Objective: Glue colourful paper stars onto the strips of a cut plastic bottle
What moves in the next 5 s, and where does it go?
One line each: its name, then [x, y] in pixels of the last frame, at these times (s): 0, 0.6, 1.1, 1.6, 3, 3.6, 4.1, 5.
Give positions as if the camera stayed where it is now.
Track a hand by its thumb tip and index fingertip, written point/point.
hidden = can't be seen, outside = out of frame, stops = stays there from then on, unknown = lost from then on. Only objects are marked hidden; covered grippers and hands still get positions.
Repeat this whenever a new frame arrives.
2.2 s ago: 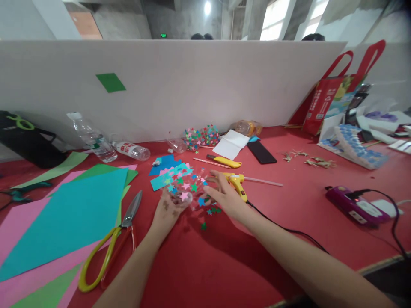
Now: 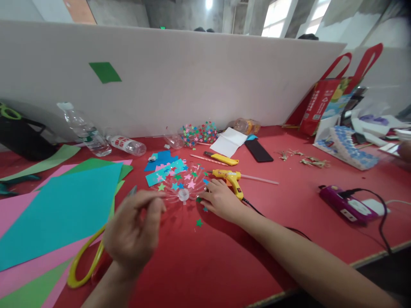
yellow hot glue gun: [232, 179] [232, 179] [232, 179] [232, 179] [226, 192] [224, 198] [225, 198] [234, 191]
green paper star: hidden [208, 199] [201, 210] [139, 176] [174, 191] [173, 191] [173, 191] [176, 192]
right hand: [200, 202]/[202, 200] [212, 195]/[213, 200] [211, 223]/[202, 221] [217, 188]/[205, 170] [217, 205]/[212, 209] [213, 211]/[206, 208] [212, 211]/[206, 212] [220, 192]/[222, 197]

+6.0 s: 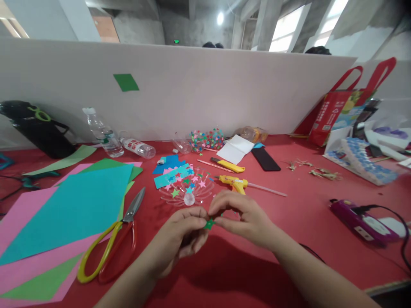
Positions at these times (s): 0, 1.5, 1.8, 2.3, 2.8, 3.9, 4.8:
cut plastic bottle with paper stars: [187, 189] [187, 189] [187, 189] [187, 189] [187, 189] [199, 182] [199, 184]
green paper star: [209, 224] [216, 214] [214, 230] [215, 205] [213, 210] [212, 213] [210, 215]
left hand: [208, 221]/[207, 228] [204, 212]/[210, 198] [201, 209]/[208, 199] [202, 208]/[202, 198] [201, 210]/[204, 198] [201, 202]/[194, 196] [199, 205]/[202, 203]
right hand: [215, 220]/[210, 220] [221, 214]/[221, 215] [223, 229]/[222, 230] [222, 204]/[222, 206] [220, 210]/[219, 212] [219, 213]/[217, 215] [218, 213]/[216, 218]

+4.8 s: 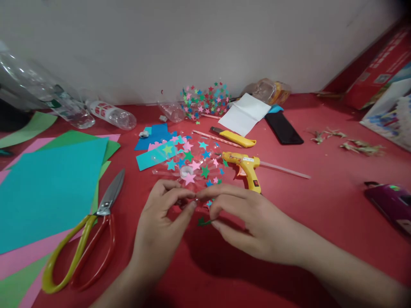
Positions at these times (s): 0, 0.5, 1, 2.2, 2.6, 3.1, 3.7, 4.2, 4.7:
cut plastic bottle with paper stars: [189, 170] [208, 176] [210, 181] [209, 173] [209, 172] [209, 173] [208, 179] [202, 186] [180, 167]
green paper star: [206, 223] [206, 209] [206, 219] [207, 209] [206, 209] [206, 210] [201, 203] hidden hidden
left hand: [190, 200]/[196, 198] [194, 205]/[202, 204] [194, 208]/[200, 207] [197, 210]/[208, 208] [200, 211]/[208, 210] [203, 211]/[207, 213] [199, 203]/[201, 207] [186, 190]/[181, 192] [153, 176]/[147, 180]
right hand: [218, 220]/[215, 228] [215, 206]/[211, 212] [215, 223]/[209, 232] [216, 207]/[210, 213] [216, 207]/[209, 211] [214, 204]/[211, 208] [218, 204]/[212, 206] [230, 171]/[228, 168] [206, 186]/[208, 166]

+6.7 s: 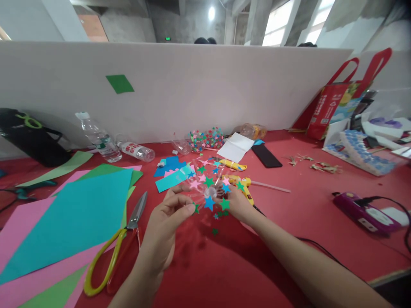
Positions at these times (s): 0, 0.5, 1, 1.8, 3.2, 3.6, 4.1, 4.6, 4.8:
green paper star: [196, 209] [199, 208] [185, 196] [192, 193] hidden hidden hidden [182, 196] [182, 197]
left hand: [195, 203]/[191, 207] [195, 204]/[194, 206] [172, 196]/[182, 200] [196, 209]/[199, 207] [200, 212]/[198, 196] [200, 212]/[199, 203] [189, 203]/[189, 194] [185, 197]/[182, 192] [186, 200]/[182, 194]

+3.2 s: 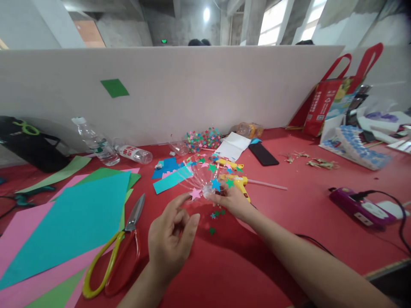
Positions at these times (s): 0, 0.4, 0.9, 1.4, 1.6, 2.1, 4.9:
cut plastic bottle with paper stars: [206, 180] [206, 181] [204, 186] [201, 185] [199, 183] [204, 183] [191, 198]
left hand: [194, 212]/[192, 196] [194, 212]/[193, 203] [182, 204]/[183, 194] [179, 198]/[176, 193] [180, 200]/[176, 194] [192, 212]/[192, 200] unknown
right hand: [205, 196]/[213, 195] [204, 196]/[212, 196] [207, 204]/[209, 201] [203, 204]/[206, 199] [203, 202]/[209, 201] [206, 201]/[209, 198] [203, 203]/[200, 198]

